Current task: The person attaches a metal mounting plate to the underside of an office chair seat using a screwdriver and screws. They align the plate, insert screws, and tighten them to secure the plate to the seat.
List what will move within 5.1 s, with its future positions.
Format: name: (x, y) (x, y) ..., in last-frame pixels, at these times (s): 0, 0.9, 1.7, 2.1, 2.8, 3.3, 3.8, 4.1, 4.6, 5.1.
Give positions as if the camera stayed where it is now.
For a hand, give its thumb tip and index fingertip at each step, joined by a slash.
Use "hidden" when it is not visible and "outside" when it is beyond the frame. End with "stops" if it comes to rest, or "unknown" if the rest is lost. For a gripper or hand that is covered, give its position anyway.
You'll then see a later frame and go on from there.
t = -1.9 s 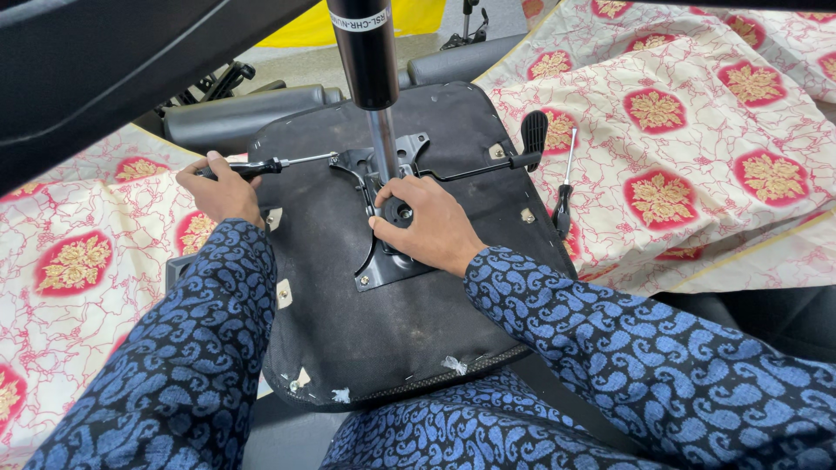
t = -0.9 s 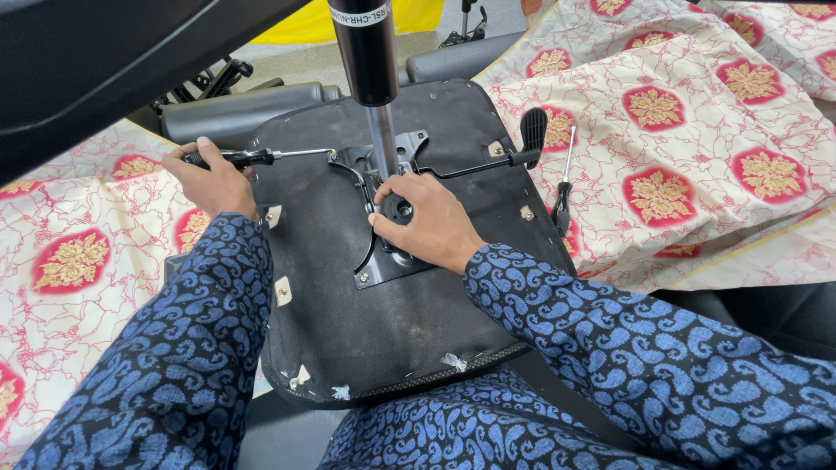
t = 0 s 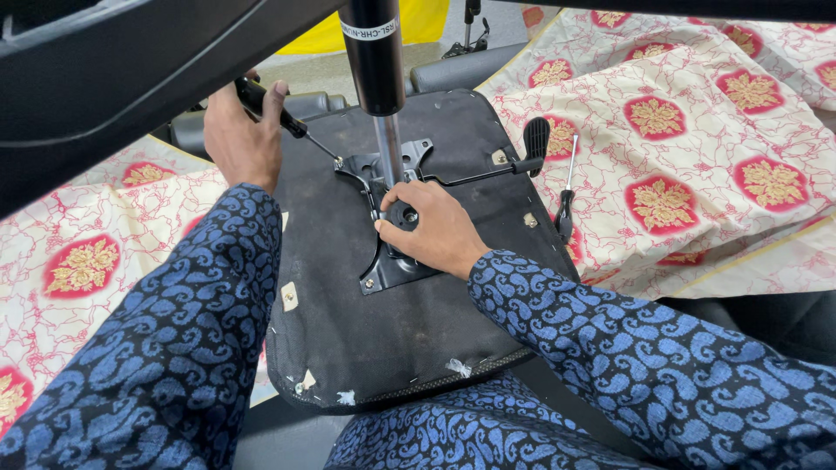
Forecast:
black-handled screwdriver: (286, 121) (307, 105) (302, 105) (304, 108) (295, 112) (291, 120) (288, 119) (279, 121) stops
left hand: (281, 88)/(248, 81) (305, 72)/(277, 41) (288, 61)/(275, 43) (288, 62)/(273, 42) (285, 79)/(264, 75) (289, 93)/(260, 77) (282, 87)/(253, 77) (265, 82)/(238, 79) (258, 77)/(237, 83) (254, 78)/(234, 86)

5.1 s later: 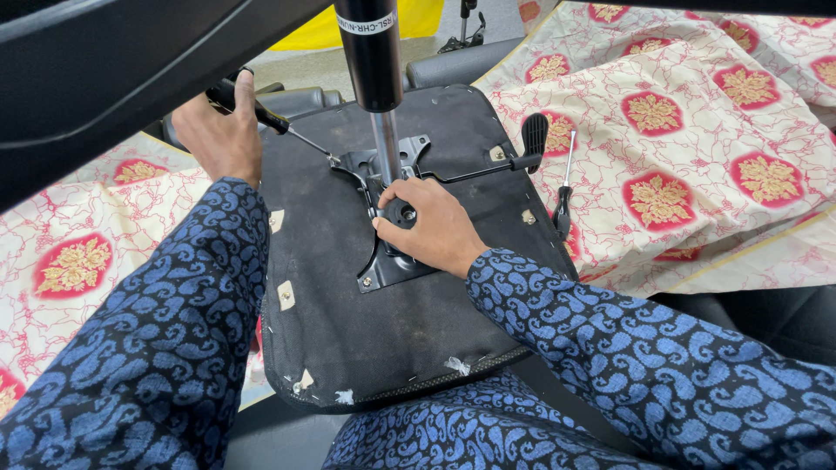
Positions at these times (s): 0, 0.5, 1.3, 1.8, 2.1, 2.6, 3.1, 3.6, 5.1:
black-handled screwdriver: (266, 117) (268, 117) (277, 119) (269, 129) (264, 141) (261, 166) (264, 175) stops
left hand: (246, 77)/(225, 85) (251, 75)/(232, 84) (263, 82)/(236, 75) (242, 95)/(217, 96) (229, 112)/(209, 120) (216, 148)/(208, 169) (221, 162)/(219, 186) (222, 175)/(224, 200) (219, 163)/(216, 181)

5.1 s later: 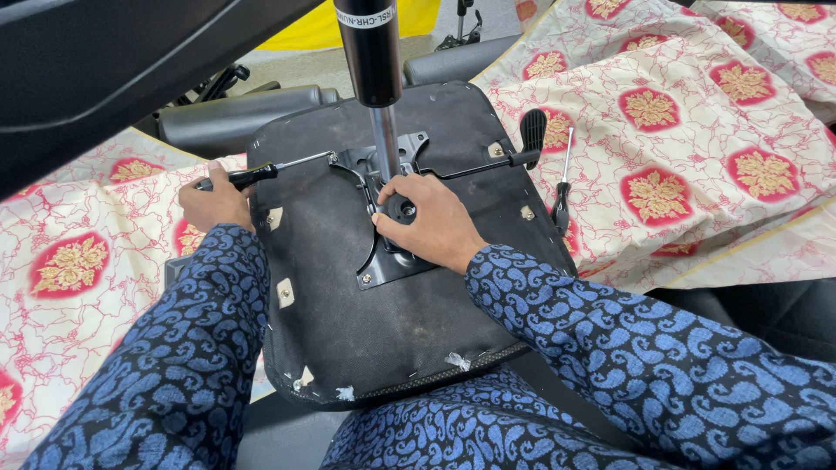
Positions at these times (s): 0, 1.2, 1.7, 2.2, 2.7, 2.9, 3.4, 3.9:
black-handled screwdriver: (259, 174) (246, 135) (309, 144) (363, 133) (348, 106) (352, 112) (357, 118) (359, 113)
left hand: (213, 162)/(210, 180) (179, 108)/(196, 120) (323, 96)/(326, 104) (352, 107)/(344, 78) (327, 160)/(314, 148) (329, 159)/(320, 149) stops
right hand: (376, 221)/(386, 208) (418, 139)/(410, 154) (409, 104)/(398, 118) (393, 94)/(385, 96) (369, 65)/(384, 22) (366, 66)/(380, 27) (370, 77)/(372, 43) (368, 71)/(371, 43)

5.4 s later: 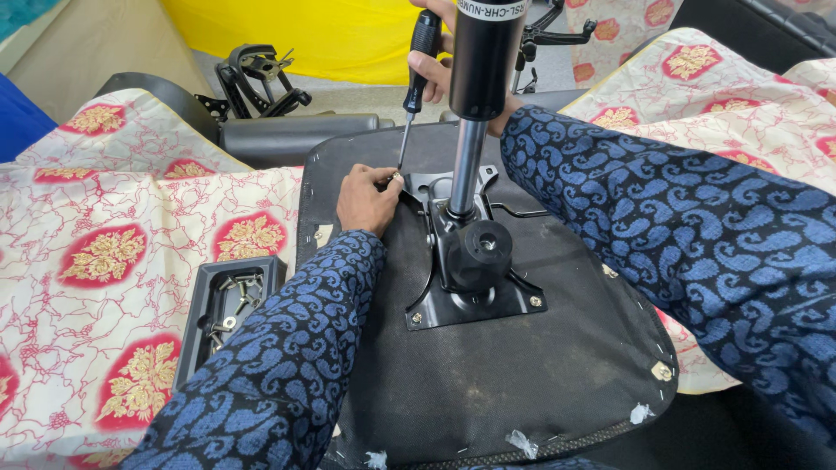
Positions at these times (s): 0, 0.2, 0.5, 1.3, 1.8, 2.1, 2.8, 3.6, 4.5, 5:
black-handled screwdriver: (415, 93) (415, 94) (414, 99) (405, 99) (398, 98) (396, 99) (398, 98) (403, 104) (395, 94) (396, 93)
left hand: (398, 177)/(395, 171) (398, 177)/(395, 172) (399, 179)/(394, 172) (398, 178)/(393, 176) (397, 178)/(394, 176) (398, 178)/(393, 176) (396, 179)/(392, 176) (388, 181)/(388, 175) (401, 202)/(388, 167) (402, 207)/(386, 168)
right hand: (412, 63)/(421, 1) (413, 66)/(419, 4) (414, 75)/(423, 15) (399, 75)/(401, 18) (399, 52)/(390, 13) (396, 42)/(382, 18) (400, 35)/(384, 16) (389, 52)/(382, 29) (396, 29)/(377, 17) (403, 34)/(383, 15)

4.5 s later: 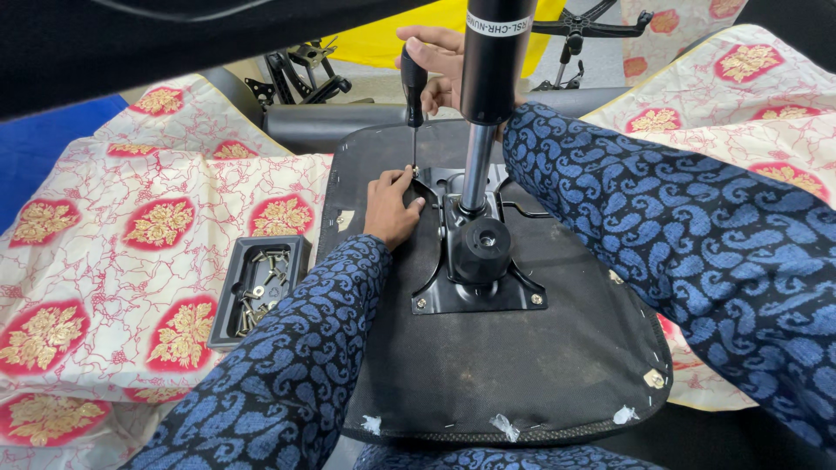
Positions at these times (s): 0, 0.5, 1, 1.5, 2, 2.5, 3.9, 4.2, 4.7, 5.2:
right hand: (416, 47)/(402, 33) (423, 52)/(407, 31) (423, 47)/(406, 34) (425, 50)/(408, 41) (401, 62)/(395, 44) (403, 62)/(395, 38) (408, 63)/(403, 35) (418, 52)/(405, 33) (424, 49)/(415, 31) (404, 63)/(401, 43)

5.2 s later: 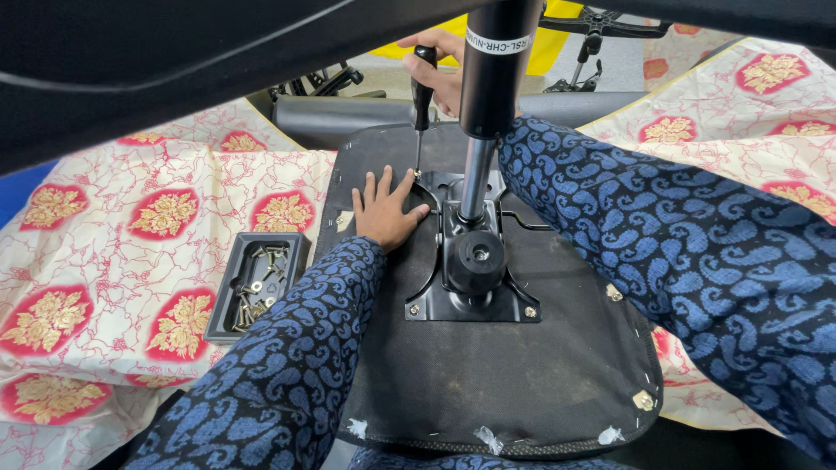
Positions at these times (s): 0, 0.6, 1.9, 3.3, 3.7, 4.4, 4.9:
right hand: (409, 65)/(406, 43) (409, 72)/(406, 41) (417, 53)/(408, 41) (425, 46)/(416, 43) (408, 60)/(409, 46) (412, 64)/(411, 51) (431, 62)/(416, 43)

